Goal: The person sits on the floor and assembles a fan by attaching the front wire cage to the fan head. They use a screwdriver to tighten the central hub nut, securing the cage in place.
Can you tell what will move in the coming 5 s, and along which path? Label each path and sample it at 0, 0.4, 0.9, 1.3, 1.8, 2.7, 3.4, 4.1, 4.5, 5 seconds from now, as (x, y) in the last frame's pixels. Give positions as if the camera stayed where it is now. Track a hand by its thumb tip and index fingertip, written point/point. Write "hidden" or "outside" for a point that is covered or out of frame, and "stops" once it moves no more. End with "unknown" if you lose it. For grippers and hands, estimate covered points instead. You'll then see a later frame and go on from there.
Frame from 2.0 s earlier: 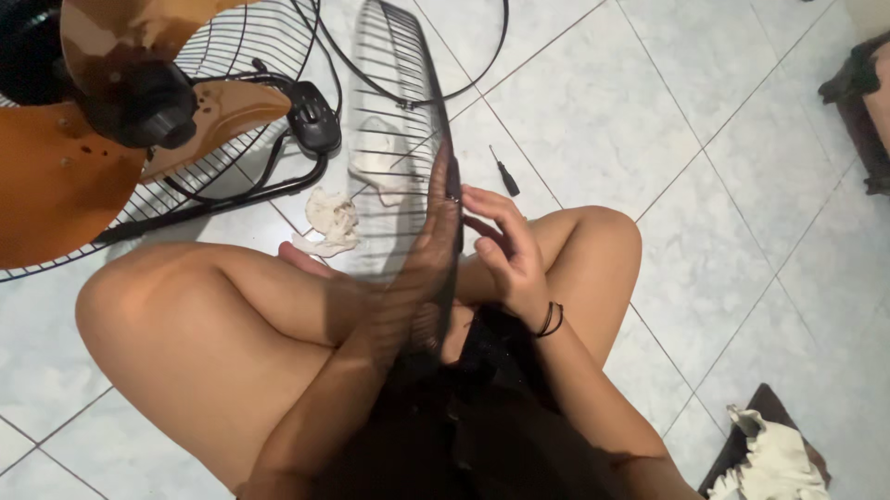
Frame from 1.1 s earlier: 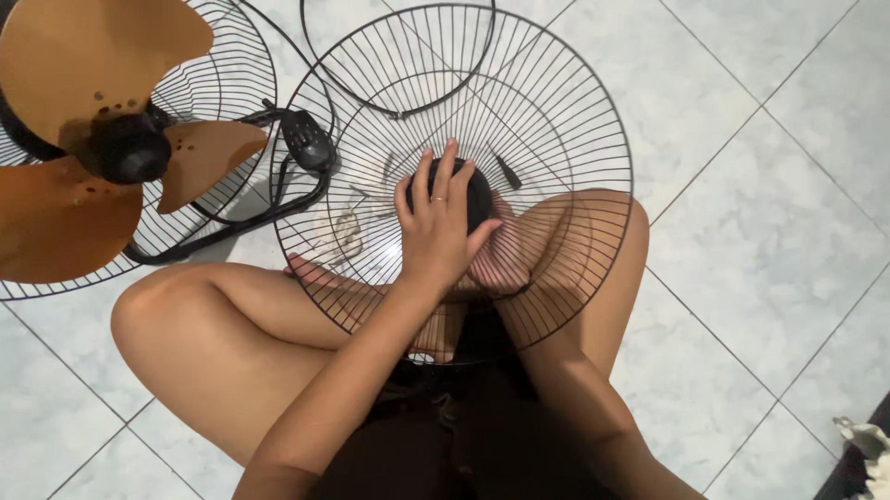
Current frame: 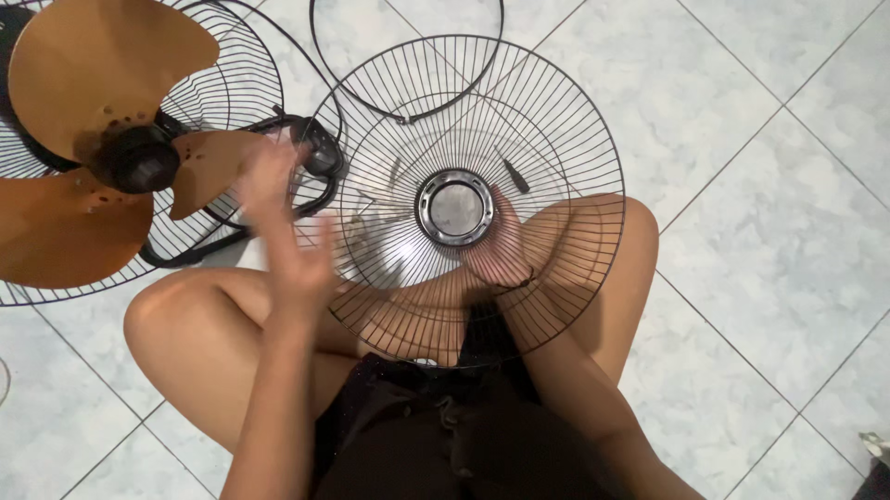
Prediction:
round black wire fan cage: (456, 206) (450, 184) (432, 206) (420, 198) (406, 184) (412, 184) (420, 190) (416, 190) (413, 186) (414, 181)
left hand: (335, 210)/(295, 155) (351, 235)/(390, 215) (370, 189)/(419, 171) (359, 185)/(407, 161) (353, 174)/(388, 144) (379, 173)/(417, 160) (395, 177)/(429, 162) (390, 193)/(397, 183) (385, 168)/(417, 147) (388, 168)/(428, 147)
right hand: (493, 192)/(459, 190) (488, 171)/(459, 163) (470, 186)/(457, 184) (537, 171)/(498, 169) (534, 200)/(539, 156) (401, 225)/(389, 168) (398, 222)/(397, 198) (393, 221)/(399, 203) (395, 222)/(401, 201) (391, 219)/(391, 199)

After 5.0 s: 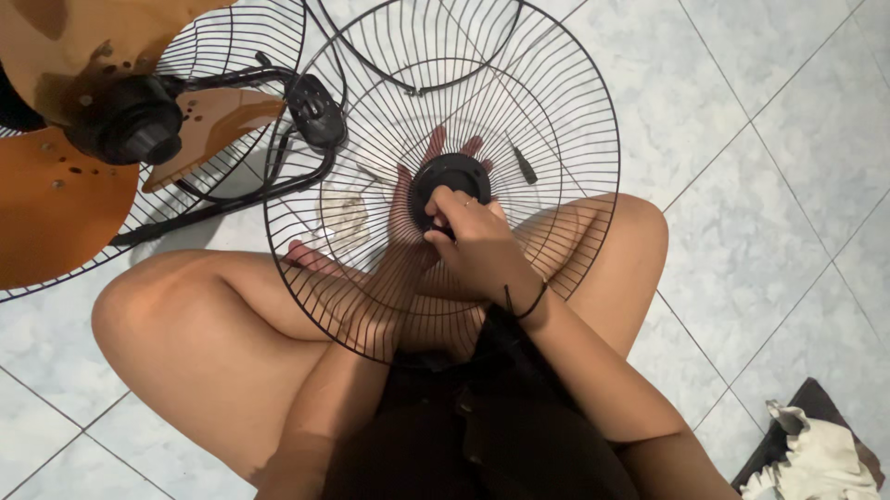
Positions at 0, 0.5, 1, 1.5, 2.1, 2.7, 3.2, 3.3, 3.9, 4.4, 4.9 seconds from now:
left hand: (410, 164)/(453, 142) (411, 165)/(458, 144) (412, 168)/(461, 148) (397, 168)/(454, 133) (403, 168)/(457, 139) (419, 189)/(440, 167) (414, 196)/(424, 179) (417, 192)/(429, 177) (419, 193)/(430, 176) (416, 203)/(424, 185) (422, 186)/(435, 165)

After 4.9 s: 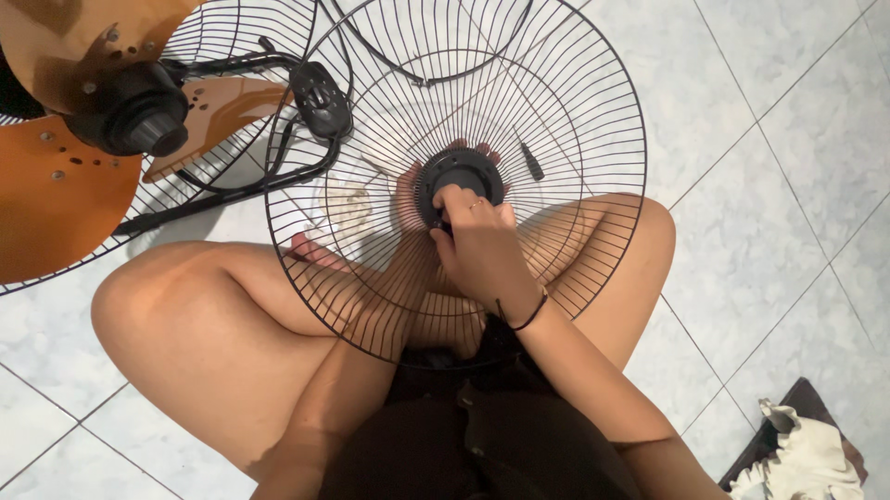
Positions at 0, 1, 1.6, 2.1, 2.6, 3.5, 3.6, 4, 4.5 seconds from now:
round black wire fan cage: (459, 186) (459, 189) (455, 198) (435, 196) (408, 209) (403, 208) (405, 206) (415, 202) (430, 191)
left hand: (430, 180)/(443, 159) (432, 181)/(447, 165) (428, 178)/(453, 164) (409, 166)/(442, 150) (386, 182)/(415, 165) (376, 169)/(411, 154) (378, 166)/(413, 151) (382, 167)/(419, 153) (394, 159)/(434, 144)
right hand: (438, 231)/(439, 204) (439, 231)/(443, 205) (468, 221)/(473, 193) (554, 130)/(550, 122) (451, 178)/(449, 152) (469, 161)/(466, 157) (467, 166)/(465, 158) (475, 148)/(470, 150) (555, 111)/(549, 116)

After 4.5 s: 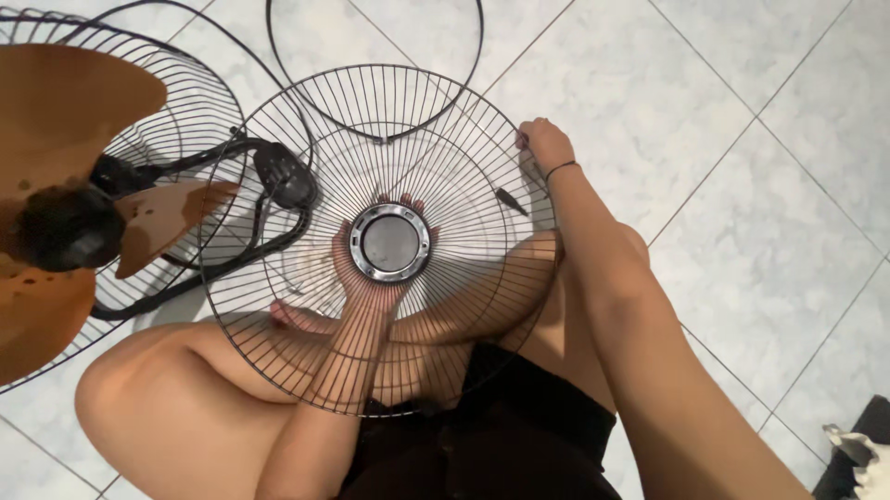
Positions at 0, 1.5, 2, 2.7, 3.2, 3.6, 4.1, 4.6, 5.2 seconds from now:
round black wire fan cage: (387, 242) (403, 190) (408, 192) (408, 198) (404, 198) (400, 195) stops
fan body with orange blades: (90, 215) (90, 215) (90, 215) (85, 237) (94, 216) (121, 203) stops
left hand: (347, 218)/(384, 198) (267, 202)/(317, 186) (283, 199)/(271, 189) (261, 172)/(234, 141) (238, 146)/(192, 118) (338, 173)/(298, 127) (405, 214)/(394, 165) (405, 214)/(393, 166) (412, 220)/(393, 165)
right hand: (527, 139)/(522, 145) (512, 172)/(501, 154) (508, 202)/(512, 183) (508, 216)/(507, 213) stops

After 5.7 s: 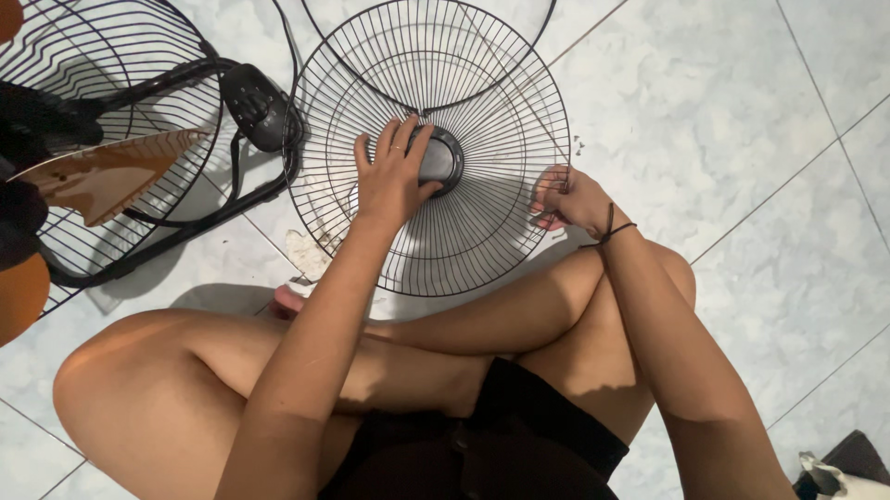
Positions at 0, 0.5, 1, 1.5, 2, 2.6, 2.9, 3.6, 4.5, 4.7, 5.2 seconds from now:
tiny metal screw: (578, 143) (578, 143) (579, 141) (581, 116) (431, 131) (438, 130) (437, 132) (439, 130) (427, 142) (425, 144) (445, 117)
right hand: (539, 194)/(539, 189) (604, 146)/(603, 152) (575, 150)/(577, 147) (580, 118)/(585, 118) (437, 128)/(438, 132) (445, 127)/(442, 130) (442, 126)/(448, 125) (442, 126)/(450, 124) (437, 152)/(436, 143) (434, 148)/(435, 140) (455, 120)/(450, 115)

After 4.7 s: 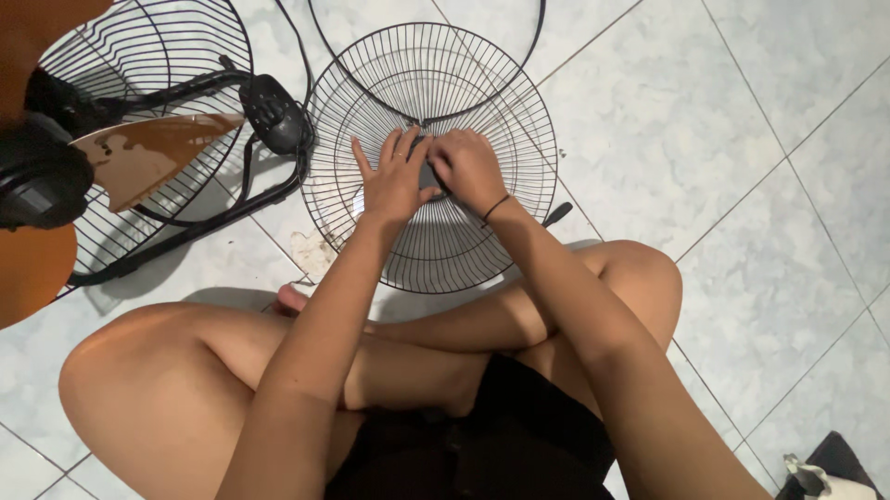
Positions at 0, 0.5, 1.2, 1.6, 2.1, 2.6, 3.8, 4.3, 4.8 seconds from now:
tiny metal screw: (431, 150) (449, 127) (448, 136) (443, 141) stops
right hand: (437, 156)/(439, 149) (457, 132)/(452, 128) (457, 141)/(452, 135) (449, 146)/(449, 144) (448, 143)/(450, 144) (449, 142)/(452, 143) (448, 140)/(452, 139) (448, 149)/(450, 143) (452, 151)/(453, 146)

